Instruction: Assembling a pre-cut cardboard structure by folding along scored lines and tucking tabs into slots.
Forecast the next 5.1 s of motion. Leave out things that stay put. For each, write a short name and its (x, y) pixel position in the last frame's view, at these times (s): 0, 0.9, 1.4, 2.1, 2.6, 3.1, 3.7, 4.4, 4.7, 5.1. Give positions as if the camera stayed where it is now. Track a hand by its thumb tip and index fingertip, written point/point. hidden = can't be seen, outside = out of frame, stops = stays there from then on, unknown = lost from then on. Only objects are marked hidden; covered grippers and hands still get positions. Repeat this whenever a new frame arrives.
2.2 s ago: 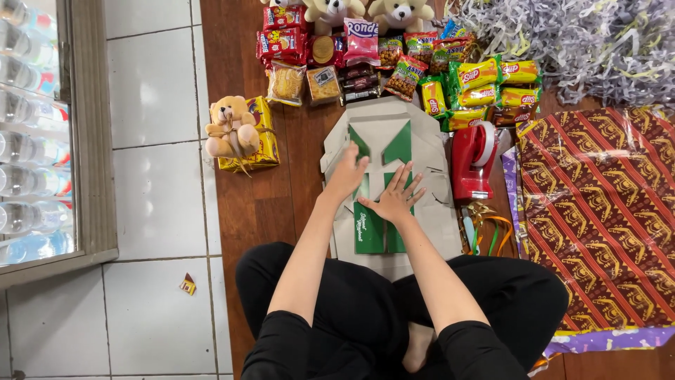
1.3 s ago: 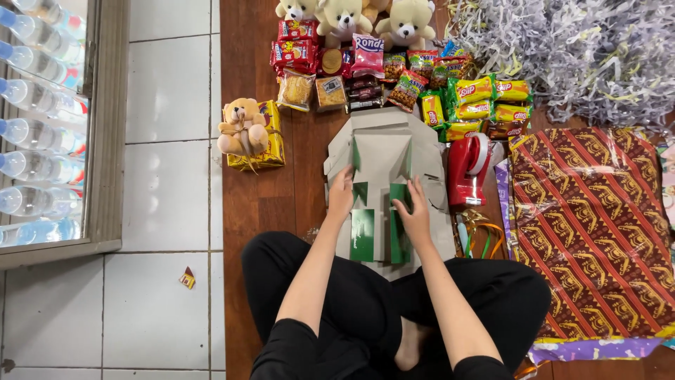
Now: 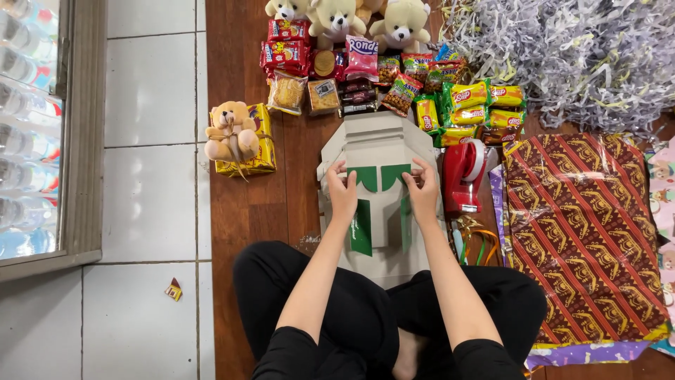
left hand: (352, 172)/(343, 163) (378, 203)/(372, 182) (374, 232)/(365, 206) (373, 247)/(359, 212) (378, 247)/(360, 212) stops
right hand: (405, 173)/(416, 159) (380, 205)/(387, 186) (380, 200)/(385, 182) (363, 232)/(376, 204) (383, 229)/(378, 204) (397, 209)/(395, 165) (383, 219)/(381, 188) (373, 238)/(378, 222) (378, 216)/(397, 178) (370, 207)/(384, 178)

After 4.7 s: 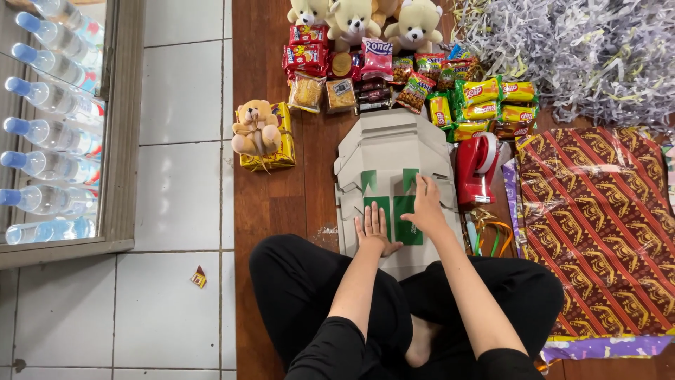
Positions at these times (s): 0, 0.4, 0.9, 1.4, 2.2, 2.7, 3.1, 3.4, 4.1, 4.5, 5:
left hand: (404, 243)/(381, 210) (404, 243)/(381, 211) (391, 245)/(380, 212) (389, 246)/(380, 213) (401, 244)/(379, 213) (403, 238)/(378, 213) (390, 241)/(378, 211) (404, 236)/(380, 209) (406, 236)/(379, 210) (399, 238)/(380, 211) (385, 242)/(381, 209)
right hand: (401, 212)/(419, 176) (392, 204)/(405, 176) (381, 210)/(402, 187) (380, 206)/(401, 187) (381, 208)/(402, 187) (379, 209)/(402, 188) (381, 208)/(402, 187) (405, 200)/(416, 178) (409, 196)/(413, 175) (408, 223)/(409, 198) (393, 244)/(406, 203)

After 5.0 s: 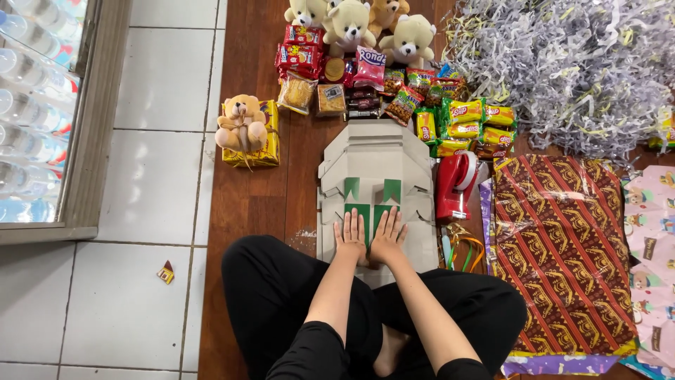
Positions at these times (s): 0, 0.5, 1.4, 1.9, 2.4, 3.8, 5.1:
left hand: (362, 249)/(362, 216) (368, 276)/(360, 217) (373, 279)/(361, 218) (325, 213)/(326, 197) (348, 205)/(353, 185) (357, 207)/(353, 184) (385, 235)/(357, 197)
right hand: (369, 251)/(386, 212) (375, 256)/(385, 212) (357, 255)/(383, 212) stops

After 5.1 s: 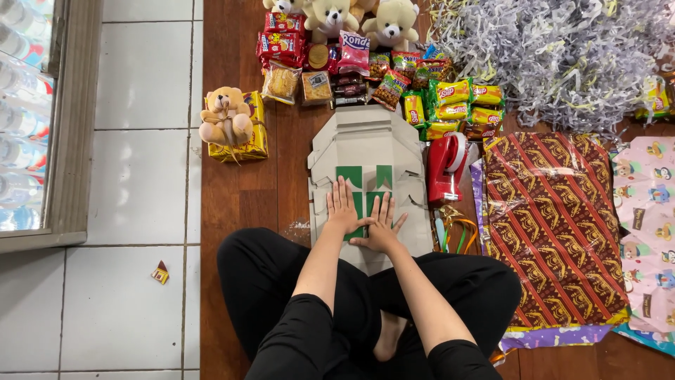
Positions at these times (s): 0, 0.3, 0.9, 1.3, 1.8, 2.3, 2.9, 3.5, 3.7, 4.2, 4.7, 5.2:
left hand: (378, 220)/(348, 184) (373, 209)/(348, 184) (369, 208)/(348, 183) (371, 209)/(348, 184) (370, 209)/(348, 184) (370, 208)/(348, 184) (370, 207)/(348, 182) (374, 208)/(348, 183) (373, 209)/(348, 183) (374, 210)/(348, 183) (376, 217)/(349, 182) (377, 217)/(349, 182)
right hand: (349, 242)/(377, 196) (350, 242)/(377, 197) (350, 243)/(377, 197) (350, 243)/(377, 197) (376, 201)/(392, 163) (374, 207)/(385, 179) (373, 209)/(385, 178) (372, 208)/(385, 173) (371, 208)/(385, 175) (373, 207)/(386, 180) (375, 211)/(386, 179) (372, 235)/(382, 212)

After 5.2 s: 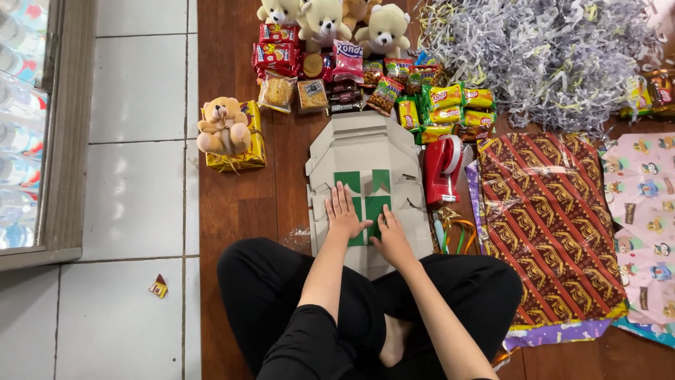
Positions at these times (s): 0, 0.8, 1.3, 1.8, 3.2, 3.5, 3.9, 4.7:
green and grey pre-cut cardboard box: (363, 207) (364, 208) (365, 209) (364, 211) (370, 201) (371, 202) (379, 206) (376, 200)
left hand: (375, 222)/(346, 188) (359, 232)/(354, 215) (348, 257)/(353, 233) (345, 249)/(352, 231) (354, 244)/(346, 223) (347, 238)/(344, 224) (367, 235)/(356, 228) (343, 227)/(343, 225)
right hand: (370, 240)/(380, 217) (373, 244)/(380, 224) (371, 246)/(379, 226) (379, 246)/(381, 227) (399, 240)/(404, 225) (397, 247)/(387, 235) (375, 254)/(374, 230) (364, 273)/(358, 245)

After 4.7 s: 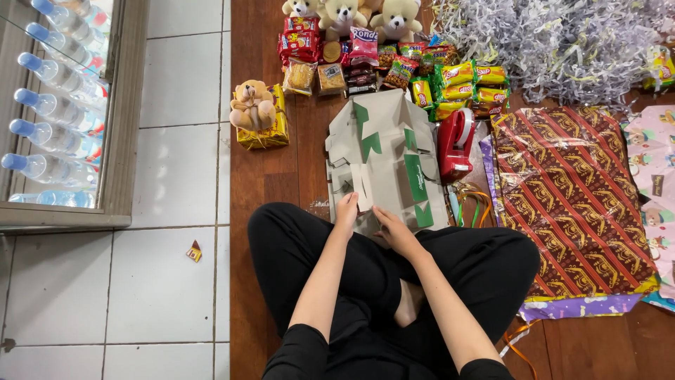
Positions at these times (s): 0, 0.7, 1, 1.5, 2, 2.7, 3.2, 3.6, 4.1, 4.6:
left hand: (357, 192)/(357, 193) (373, 199)/(371, 199) (371, 198)/(370, 199) (377, 202)/(377, 199) (367, 196)/(365, 194) (362, 196)/(358, 189) (365, 199)/(362, 189) stops
right hand: (377, 233)/(371, 207) (380, 214)/(378, 205) (378, 213)/(375, 205) (382, 210)/(380, 200) (374, 194)/(377, 190) (417, 195)/(418, 173) (396, 207)/(417, 178) (405, 203)/(412, 198) (414, 201)/(419, 204) (418, 199)/(417, 200)

